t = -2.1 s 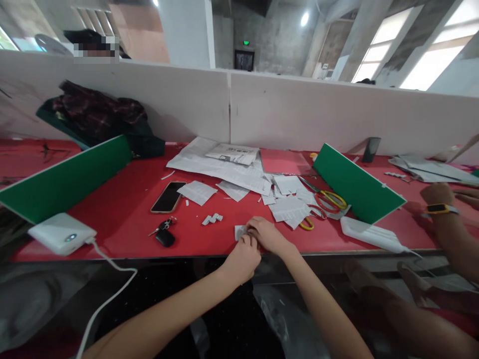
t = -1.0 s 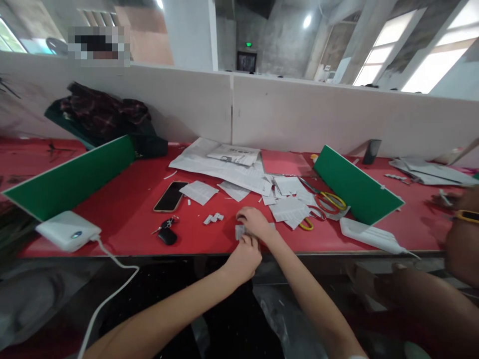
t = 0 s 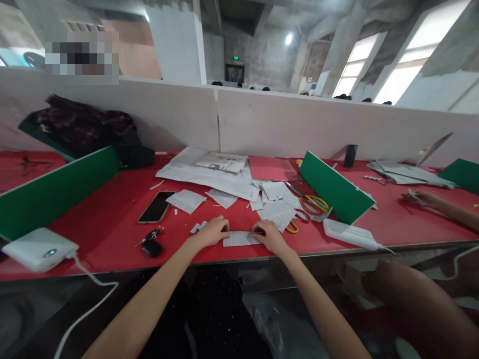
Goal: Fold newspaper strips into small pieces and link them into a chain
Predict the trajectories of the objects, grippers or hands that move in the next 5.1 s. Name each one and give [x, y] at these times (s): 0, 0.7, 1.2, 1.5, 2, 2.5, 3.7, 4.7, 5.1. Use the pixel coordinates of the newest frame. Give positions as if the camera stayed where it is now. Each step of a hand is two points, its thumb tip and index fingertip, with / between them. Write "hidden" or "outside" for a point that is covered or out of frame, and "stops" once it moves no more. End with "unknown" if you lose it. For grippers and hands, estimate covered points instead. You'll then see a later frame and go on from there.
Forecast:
left hand: [230, 233]/[226, 233] [230, 239]/[233, 236] [225, 244]/[235, 239] [225, 245]/[234, 240] [230, 251]/[234, 246] [230, 251]/[233, 249] [227, 256]/[233, 249] [227, 251]/[229, 253] [228, 254]/[227, 256]
right hand: [251, 235]/[253, 233] [262, 237]/[258, 237] [264, 241]/[257, 238] [262, 242]/[258, 241] [264, 244]/[258, 245] [263, 248]/[259, 249] [262, 249]/[257, 248] [263, 255]/[258, 246] [264, 255]/[258, 247]

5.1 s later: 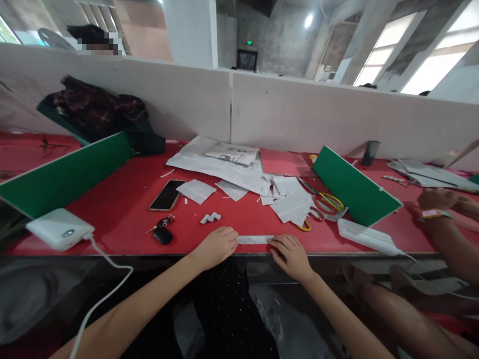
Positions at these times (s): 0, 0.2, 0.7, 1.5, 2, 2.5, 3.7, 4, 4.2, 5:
folded newspaper strip: [254, 239] [255, 240] [252, 240] [254, 239] [256, 239] [254, 241] [264, 240] [258, 236] [259, 237] [258, 228]
left hand: [238, 246]/[236, 248] [242, 250]/[236, 250] [251, 256]/[249, 248] [234, 260]/[249, 241] [234, 260]/[248, 241] [247, 238]/[249, 233] [257, 236]/[259, 236] [256, 233]/[259, 236] [253, 231]/[257, 236] [246, 223]/[248, 226]
right hand: [274, 251]/[268, 242] [272, 247]/[267, 244] [266, 251]/[257, 233] [277, 252]/[263, 233] [279, 237]/[272, 228] [265, 239]/[262, 239] [276, 235]/[274, 236] [268, 234]/[264, 232] [270, 235]/[267, 236] [287, 237]/[284, 236]

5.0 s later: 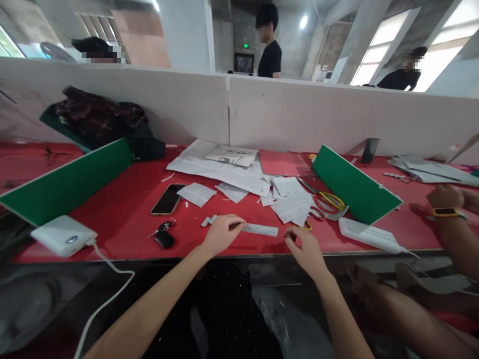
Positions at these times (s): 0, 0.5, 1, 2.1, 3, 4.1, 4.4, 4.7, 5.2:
folded newspaper strip: [259, 229] [260, 236] [258, 236] [256, 239] stops
left hand: [246, 224]/[249, 227] [248, 229]/[250, 232] [249, 231]/[250, 235] [239, 241]/[246, 240] [241, 247]/[244, 244] [242, 238]/[244, 240] [239, 241]/[243, 241] [235, 243]/[243, 241] [243, 248]/[243, 246]
right hand: [288, 237]/[284, 236] [280, 238]/[277, 238] [270, 233]/[266, 232] [280, 244]/[269, 240] [278, 248]/[270, 241] [277, 242]/[273, 242] [278, 243]/[271, 242] [282, 245]/[271, 241] [277, 256]/[271, 244]

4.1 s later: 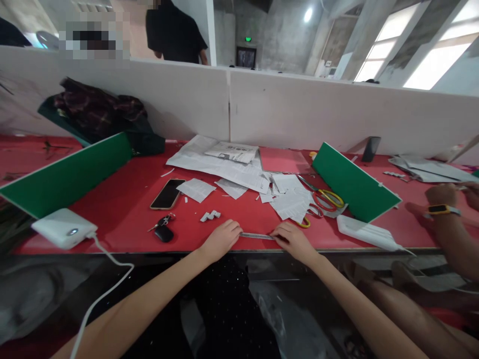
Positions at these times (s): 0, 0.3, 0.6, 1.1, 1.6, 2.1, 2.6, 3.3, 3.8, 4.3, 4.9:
folded newspaper strip: [255, 235] [255, 236] [256, 236] [256, 237] [257, 235] [258, 233] [259, 226] [261, 235] [259, 241] [261, 234] [254, 237]
left hand: [240, 234]/[242, 235] [237, 236]/[242, 237] [234, 239]/[242, 237] [241, 243]/[241, 241] [251, 241]/[250, 239] [261, 241]/[257, 238] [267, 224]/[272, 226] [272, 230]/[275, 233] [269, 225]/[269, 237] [268, 231]/[270, 235] [266, 226]/[266, 234]
right hand: [275, 238]/[271, 238] [276, 239]/[269, 238] [280, 241]/[269, 237] [274, 251]/[269, 240] [271, 237]/[269, 236] [269, 234]/[267, 234] [266, 209]/[262, 207] [263, 211]/[263, 212] [262, 213]/[262, 216] [268, 208]/[269, 212] [263, 214]/[262, 215]

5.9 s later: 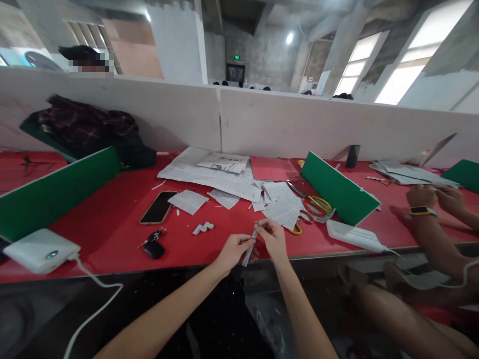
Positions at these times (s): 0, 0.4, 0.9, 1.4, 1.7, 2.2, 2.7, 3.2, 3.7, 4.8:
folded newspaper strip: [251, 245] [258, 234] [251, 241] [251, 237] [259, 237] [254, 240] [255, 243] [248, 241] [247, 233] [248, 232]
left hand: [259, 240]/[260, 244] [260, 241]/[260, 243] [249, 237]/[252, 236] [248, 239]/[249, 242] [244, 238]/[245, 242] [251, 243]/[252, 245] [248, 243]/[250, 247] [251, 237]/[253, 242] [244, 226]/[252, 233] [253, 231]/[253, 230]
right hand: [256, 225]/[257, 225] [265, 215]/[265, 215] [267, 234]/[268, 232] [252, 239]/[256, 240] [282, 235]/[291, 238] [259, 242]/[259, 238] [273, 244]/[271, 244] [261, 232]/[260, 230] [253, 246]/[246, 245] [252, 241]/[259, 238]

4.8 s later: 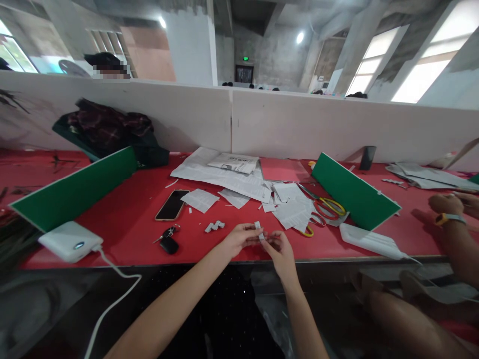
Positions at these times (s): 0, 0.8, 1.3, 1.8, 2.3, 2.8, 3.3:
folded newspaper strip: [260, 231] [263, 238] [265, 244] [264, 244] [264, 242] [262, 236] [250, 237]
left hand: [265, 231]/[264, 229] [268, 241]/[267, 243] [266, 247]/[267, 252] [267, 250]/[264, 254] [267, 248]/[267, 248] [260, 241]/[261, 242] [257, 249]/[259, 235]
right hand: [263, 240]/[270, 237] [269, 237]/[269, 232] [272, 242]/[269, 242] [268, 242]/[267, 243] [269, 238]/[268, 239] [276, 240]/[272, 231] [261, 242]/[254, 230]

